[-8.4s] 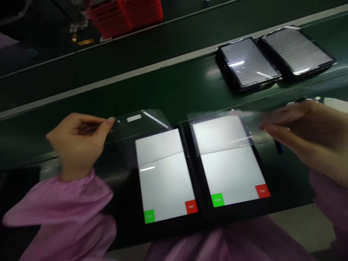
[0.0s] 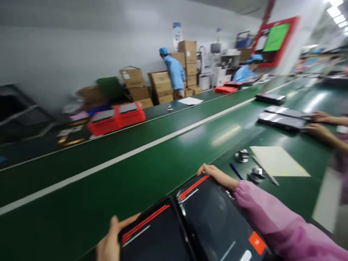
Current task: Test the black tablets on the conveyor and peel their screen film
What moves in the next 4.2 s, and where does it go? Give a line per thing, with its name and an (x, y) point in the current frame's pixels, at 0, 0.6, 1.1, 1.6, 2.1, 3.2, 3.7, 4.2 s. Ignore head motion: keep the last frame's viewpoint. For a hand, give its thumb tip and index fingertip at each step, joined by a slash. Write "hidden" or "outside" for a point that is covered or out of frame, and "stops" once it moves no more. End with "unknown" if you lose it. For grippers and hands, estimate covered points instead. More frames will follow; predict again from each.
black tablet: (219, 221) (226, 229) (228, 233) (221, 236) (221, 236) (221, 236) (221, 236) (225, 235)
right hand: (201, 164)/(197, 178) (200, 164)/(197, 181) (200, 164)/(199, 177) outside outside (188, 206)/(186, 206) (195, 192)/(192, 190) (205, 162)/(197, 177)

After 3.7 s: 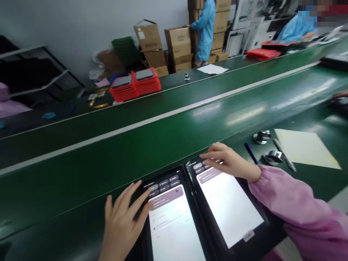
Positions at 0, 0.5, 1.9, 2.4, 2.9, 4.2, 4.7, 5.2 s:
black tablet: (171, 221) hidden (176, 228) (175, 229) (196, 124) stops
black tablet: (226, 199) (227, 200) (231, 195) (226, 154) (221, 117) stops
clear screen film: hidden hidden hidden hidden (227, 197) hidden hidden (213, 215)
right hand: (207, 162)/(203, 160) (220, 137)/(209, 151) (255, 194)/(245, 180) unknown

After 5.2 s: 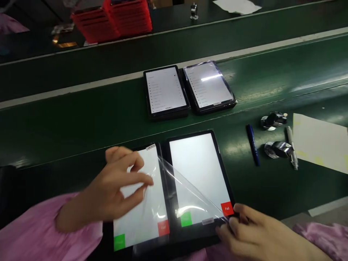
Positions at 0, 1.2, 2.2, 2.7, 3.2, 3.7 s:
clear screen film: (182, 199) (187, 122) (193, 180) stops
clear screen film: (140, 199) (140, 199) hidden hidden (158, 199) (127, 119)
left hand: (142, 177)/(149, 185) (153, 146)/(152, 145) unknown
right hand: (233, 259)/(221, 252) (209, 115)/(209, 117) (212, 210)/(202, 212) unknown

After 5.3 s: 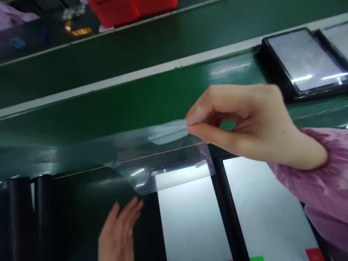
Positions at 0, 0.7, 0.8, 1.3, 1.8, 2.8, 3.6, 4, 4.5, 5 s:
black tablet: (191, 216) (191, 216) (191, 216) (191, 216) (192, 222) hidden hidden (196, 241) (191, 230) (191, 230)
clear screen film: (158, 156) (152, 199) (151, 199) (147, 200) (148, 196) hidden hidden (147, 192) (138, 197) (165, 188)
right hand: (190, 128)/(192, 136) (210, 164)/(201, 157) (208, 165)/(200, 157) (192, 186)/(193, 162) (206, 177)/(205, 160) unknown

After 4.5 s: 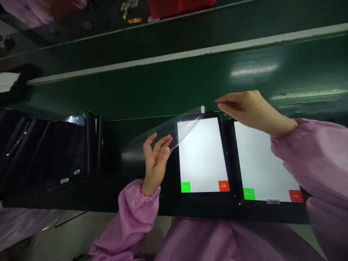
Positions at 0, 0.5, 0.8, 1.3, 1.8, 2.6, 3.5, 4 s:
clear screen film: (166, 136) (188, 127) (203, 158) stops
left hand: (168, 148)/(157, 136) (182, 165)/(181, 141) (187, 234)/(188, 196) (183, 188)/(184, 178) (198, 195)/(189, 172) (211, 131)/(215, 126) (185, 122)/(185, 120) (182, 120)/(184, 120)
right hand: (217, 105)/(210, 106) (219, 108)/(215, 125) (270, 200)/(253, 184) (259, 193)/(265, 186) (296, 172)/(299, 152) (276, 104)/(254, 109) (276, 106)/(253, 115) (278, 105)/(250, 118)

